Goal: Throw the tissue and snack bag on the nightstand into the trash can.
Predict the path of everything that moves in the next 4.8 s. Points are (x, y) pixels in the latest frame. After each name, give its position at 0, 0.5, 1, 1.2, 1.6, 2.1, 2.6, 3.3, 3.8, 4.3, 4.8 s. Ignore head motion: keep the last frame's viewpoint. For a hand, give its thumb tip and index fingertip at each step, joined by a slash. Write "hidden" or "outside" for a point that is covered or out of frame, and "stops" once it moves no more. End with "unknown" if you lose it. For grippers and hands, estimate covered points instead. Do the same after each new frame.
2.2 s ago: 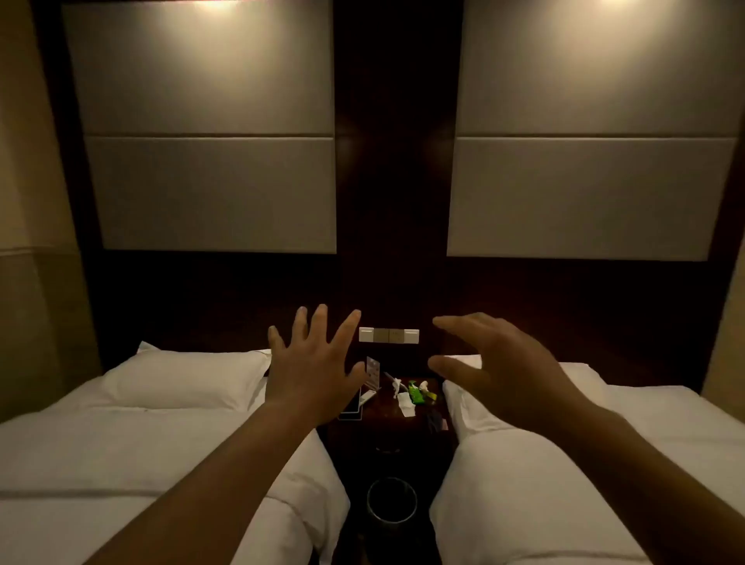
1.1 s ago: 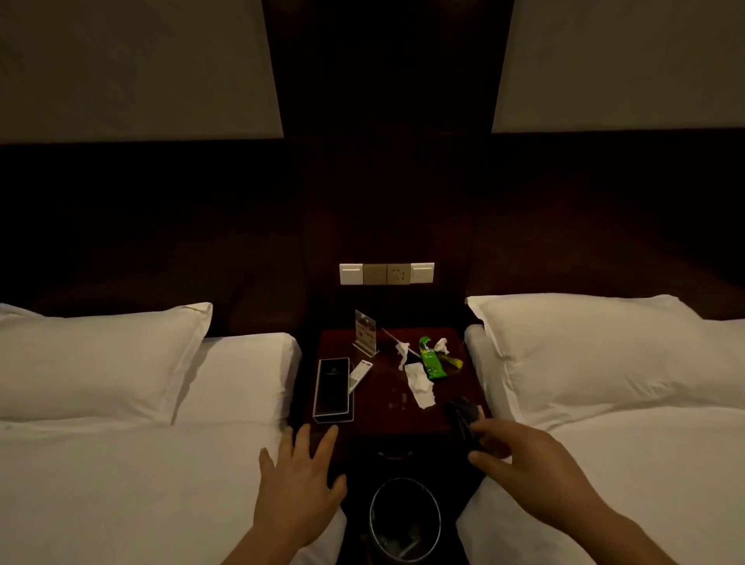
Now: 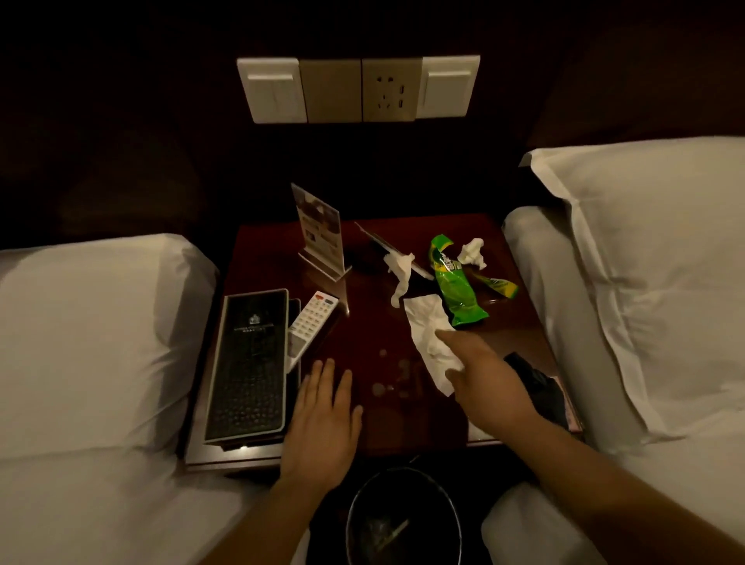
large flat white tissue: (432, 339) (439, 348) (432, 512) (409, 543) (386, 511) stops
green snack bag: (456, 284) (456, 284) (456, 284) (456, 284) (456, 284) (452, 281) (481, 269) (423, 468) (398, 516) (385, 529) (385, 529)
right hand: (449, 373)/(437, 332) (452, 367)/(453, 370) (468, 532)/(462, 521) (436, 553)/(422, 540) (421, 535)/(410, 507) (461, 307)/(465, 279) (486, 316)/(490, 313) (440, 557)/(442, 542) (432, 558)/(423, 533) (445, 487)/(445, 457) (478, 271)/(466, 236)

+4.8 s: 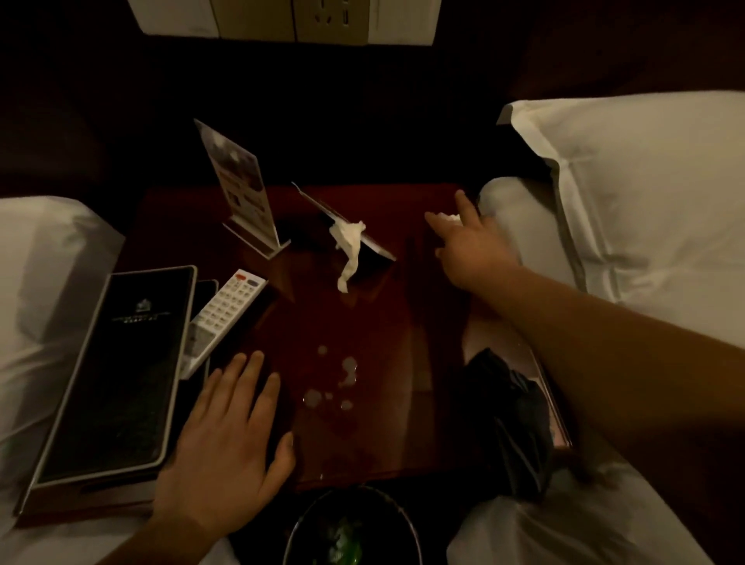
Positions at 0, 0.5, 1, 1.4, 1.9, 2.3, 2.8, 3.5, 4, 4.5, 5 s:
small crumpled white tissue: (451, 220) (440, 251) (359, 451) outside (368, 545) stops
long twisted white tissue: (348, 248) (348, 248) (348, 248) (348, 248) (348, 248) (347, 247) (358, 260) (364, 454) (339, 556) (333, 537) (333, 537)
right hand: (447, 250)/(433, 208) (451, 259)/(436, 239) (361, 482)/(341, 459) outside (355, 500)/(340, 476) (347, 261)/(356, 226) (360, 250)/(365, 246) (382, 465)/(360, 476) (354, 561)/(329, 561) (513, 447)/(512, 404) (384, 313)/(385, 277)

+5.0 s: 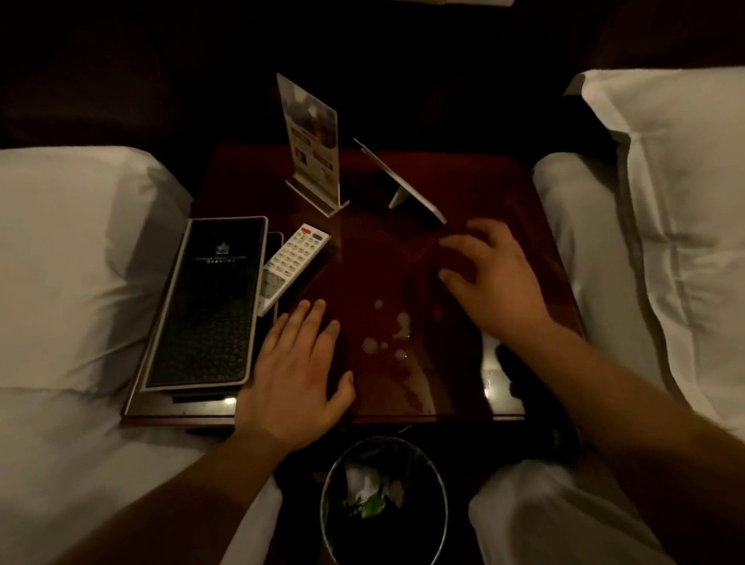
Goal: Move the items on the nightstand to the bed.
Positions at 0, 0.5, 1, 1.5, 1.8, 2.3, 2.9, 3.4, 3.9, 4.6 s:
white and green standing card: (403, 184) (400, 181) (444, 193) (421, 181) (397, 202) (388, 211) (297, 241) outside outside hidden
black leather folder with white remote: (209, 302) (209, 302) (209, 302) (209, 302) (222, 304) (229, 305) (17, 398) outside hidden hidden
left hand: (347, 373)/(330, 329) (347, 378)/(329, 332) (349, 381)/(331, 337) (279, 314)/(259, 264) (244, 319)/(178, 311) (246, 324)/(224, 313) (32, 423)/(43, 395) outside unknown
right hand: (444, 273)/(446, 239) (419, 218)/(420, 199) (467, 208)/(455, 198) (454, 194)/(441, 180) (431, 223)/(420, 203) (420, 236)/(411, 215) (332, 256)/(328, 217) outside unknown

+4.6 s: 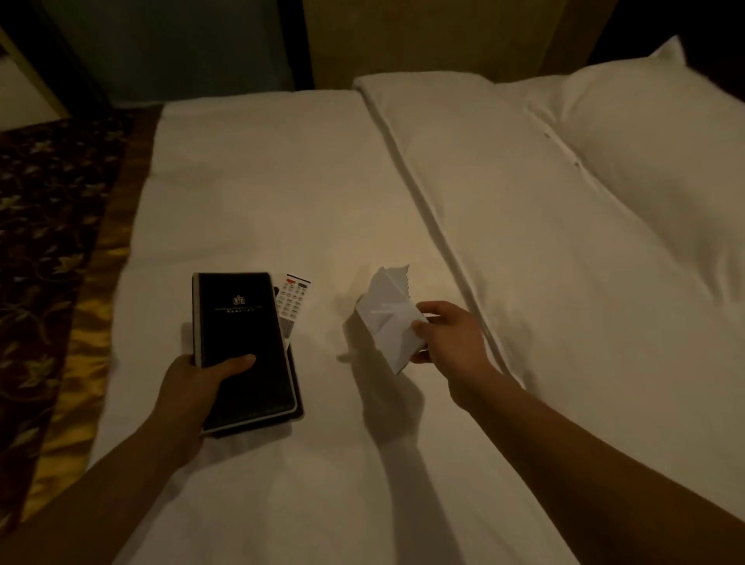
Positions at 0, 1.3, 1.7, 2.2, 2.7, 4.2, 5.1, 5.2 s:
white and green standing card: (391, 317) (325, 313) stops
black leather folder with white remote: (243, 351) (214, 331) stops
acrylic sign stand with flyer: outside outside outside outside outside outside (502, 441) (438, 421)
left hand: (255, 358)/(236, 350) (328, 334)/(290, 291) (464, 366)/(422, 310) outside/(702, 394) outside outside (508, 470)/(529, 475) (434, 451)/(452, 453)
right hand: (417, 325)/(412, 308) (448, 337)/(448, 310) (582, 395)/(582, 362) outside outside outside (712, 496)/(706, 469) (625, 470)/(620, 443)

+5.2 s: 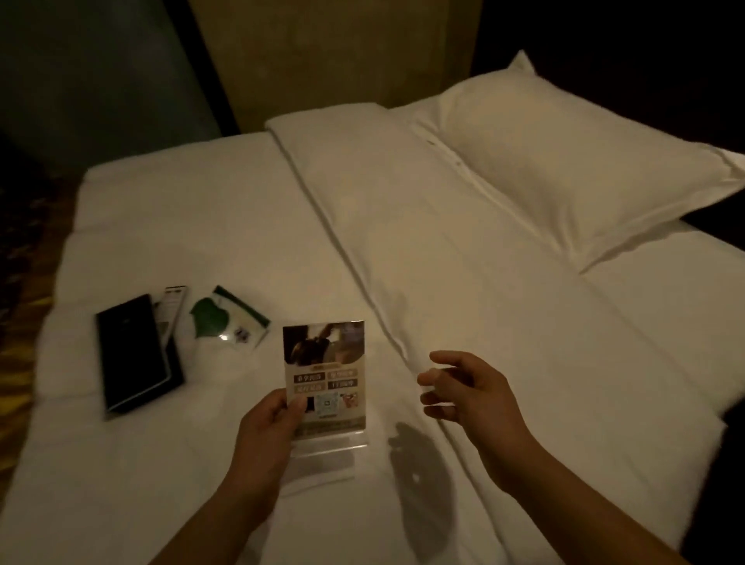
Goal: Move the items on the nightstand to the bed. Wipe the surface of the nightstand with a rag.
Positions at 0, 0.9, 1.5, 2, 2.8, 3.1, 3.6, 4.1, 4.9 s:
acrylic sign stand with flyer: (326, 386) (216, 352) (207, 362) (205, 365) (205, 365) hidden hidden hidden hidden
left hand: (301, 399)/(315, 398) (187, 362)/(194, 356) (184, 370)/(172, 362) (265, 406)/(263, 374) (562, 449)/(539, 396) (720, 527)/(674, 451) outside outside outside
right hand: (433, 376)/(431, 358) (315, 402)/(325, 384) (303, 420)/(320, 389) (327, 419)/(339, 390) (615, 476)/(630, 433) outside outside outside outside

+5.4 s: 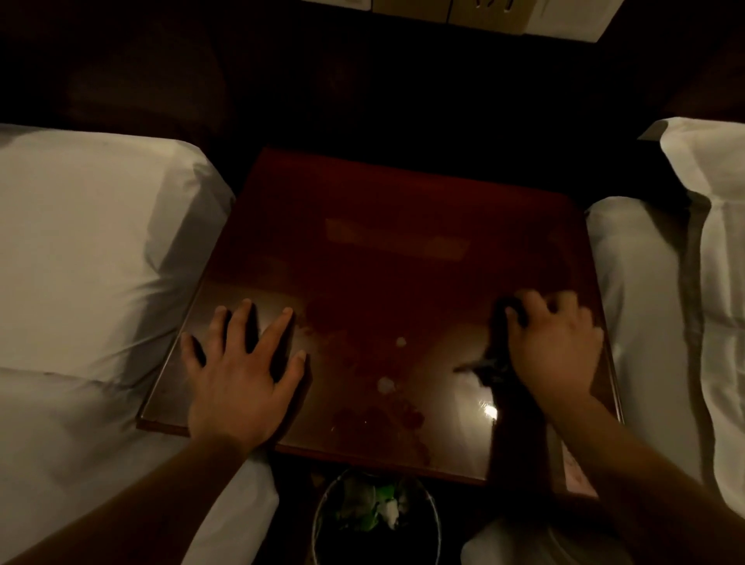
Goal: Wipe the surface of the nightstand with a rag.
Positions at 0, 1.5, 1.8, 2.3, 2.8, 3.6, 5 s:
dark rag: (514, 347) (277, 306) (468, 375) (393, 447) (315, 275) (446, 376) (367, 410)
left hand: (298, 348)/(284, 311) (283, 362)/(240, 309) (278, 353)/(265, 318) (259, 341)/(265, 314) (218, 313)/(219, 290) (229, 321)/(224, 292) (224, 322)/(227, 292)
right hand: (518, 312)/(528, 303) (259, 304)/(256, 260) (450, 364)/(464, 326) (367, 448)/(383, 423) (313, 249)/(323, 239) (474, 345)/(469, 328) (361, 406)/(358, 367)

